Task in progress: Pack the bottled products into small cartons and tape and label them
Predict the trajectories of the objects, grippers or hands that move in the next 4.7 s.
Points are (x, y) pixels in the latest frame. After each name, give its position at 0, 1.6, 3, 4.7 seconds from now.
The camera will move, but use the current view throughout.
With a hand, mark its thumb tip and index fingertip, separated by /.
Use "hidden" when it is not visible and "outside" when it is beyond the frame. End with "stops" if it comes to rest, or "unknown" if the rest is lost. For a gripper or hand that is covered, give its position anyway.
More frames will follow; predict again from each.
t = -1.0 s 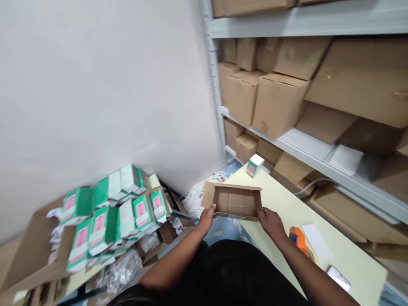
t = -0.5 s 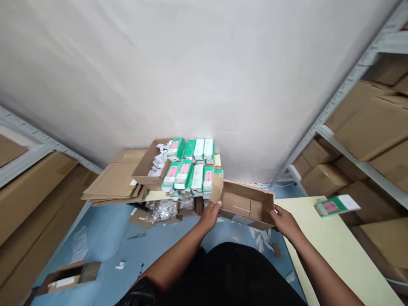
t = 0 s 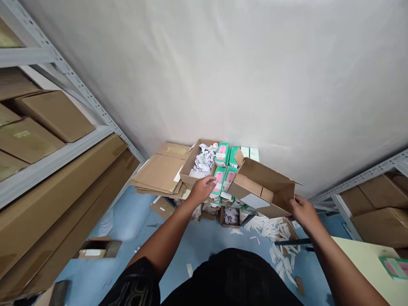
small brown carton with white label: (261, 189) (240, 180) (268, 186) outside
green and white product box: (397, 269) (397, 269) (397, 269) outside
small crumpled paper wad: hidden hidden (265, 183) (407, 300)
left hand: (216, 182)/(217, 180) (209, 169)/(209, 166) (244, 154)/(240, 140) outside
right hand: (288, 200)/(283, 199) (255, 180)/(256, 182) (304, 211)/(297, 212) outside

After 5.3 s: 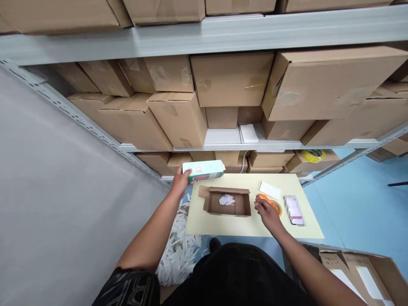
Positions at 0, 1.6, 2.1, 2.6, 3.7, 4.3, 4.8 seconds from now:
small brown carton with white label: (228, 202) (227, 204) (230, 212) (197, 275) outside outside outside
green and white product box: (204, 170) (222, 208) (234, 221) outside hidden hidden hidden
small crumpled paper wad: (227, 200) (225, 198) (227, 207) (192, 275) outside outside outside
left hand: (192, 170)/(188, 166) (208, 209)/(207, 206) (214, 228)/(217, 230) outside unknown

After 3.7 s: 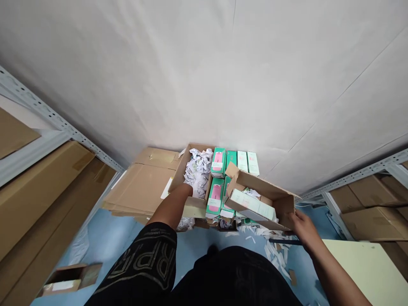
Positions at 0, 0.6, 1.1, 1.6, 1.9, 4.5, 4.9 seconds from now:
small brown carton with white label: (260, 201) (258, 200) (256, 197) (255, 198) (254, 199) outside outside
green and white product box: (253, 205) (251, 203) (251, 202) (249, 203) (249, 204) outside outside
white packing paper sheet: hidden hidden (193, 168) (194, 169) (186, 156) outside outside
right hand: (286, 214)/(281, 212) (282, 212)/(278, 211) (281, 211)/(278, 211) (279, 211)/(275, 211) (280, 212)/(276, 213) outside outside

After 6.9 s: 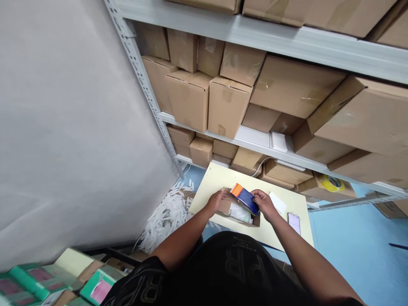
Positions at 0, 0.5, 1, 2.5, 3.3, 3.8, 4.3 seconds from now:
orange and blue tape dispenser: (245, 198) (235, 199) (234, 195) (247, 193) (300, 212) (290, 213) (287, 224)
left hand: (223, 190)/(229, 195) (225, 192)/(224, 195) (222, 191)/(223, 194) (228, 208)/(228, 191) stops
right hand: (253, 198)/(251, 196) (236, 194)/(240, 197) (234, 191)/(239, 194) (241, 195)/(246, 198) (288, 213)/(291, 218) (273, 212)/(277, 217) (270, 217)/(274, 224)

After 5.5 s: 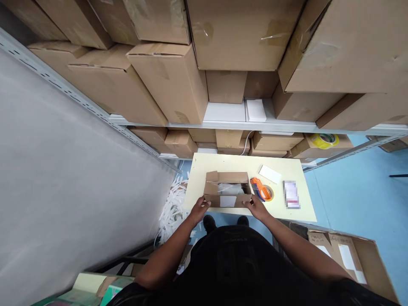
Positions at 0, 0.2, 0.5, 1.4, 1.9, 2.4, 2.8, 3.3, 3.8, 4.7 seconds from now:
small brown carton with white label: (228, 191) (227, 190) (228, 188) (230, 189) (230, 189) (230, 189) (230, 191) (232, 191) (232, 187) (232, 178)
left hand: (210, 203)/(210, 196) (210, 199)/(209, 192) (211, 198)/(209, 190) (212, 199)/(210, 190) (212, 199)/(210, 190) (212, 200)/(210, 191) (212, 202)/(211, 193) (213, 201)/(212, 192) (213, 196)/(212, 188) (207, 187)/(208, 185)
right hand: (245, 201)/(244, 196) (244, 194)/(244, 194) (245, 195)/(246, 194) (252, 182)/(251, 186) (253, 178)/(252, 180) (250, 179)/(251, 180) (253, 179)/(253, 182) (255, 182)/(255, 190) (246, 185)/(247, 187) (255, 194)/(258, 192)

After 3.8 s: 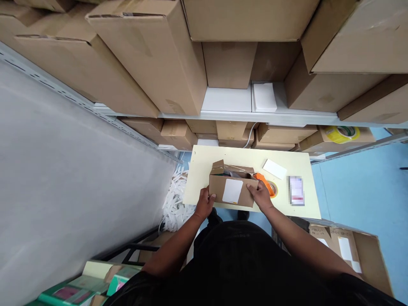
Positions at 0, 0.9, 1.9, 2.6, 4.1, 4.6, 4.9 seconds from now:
small brown carton with white label: (233, 186) (233, 176) (233, 176) (233, 176) (234, 179) (233, 176) (235, 179)
orange and blue tape dispenser: (266, 184) (266, 184) (354, 235) (291, 225) hidden (265, 181) (268, 188)
left hand: (213, 194)/(211, 185) (206, 185)/(207, 182) (284, 192)/(274, 191) (263, 175)/(261, 174) (211, 189)/(219, 173) (231, 200)/(232, 176) (231, 202)/(232, 178)
right hand: (248, 184)/(249, 185) (257, 191)/(261, 189) (284, 216)/(282, 212) (272, 213)/(263, 220) unknown

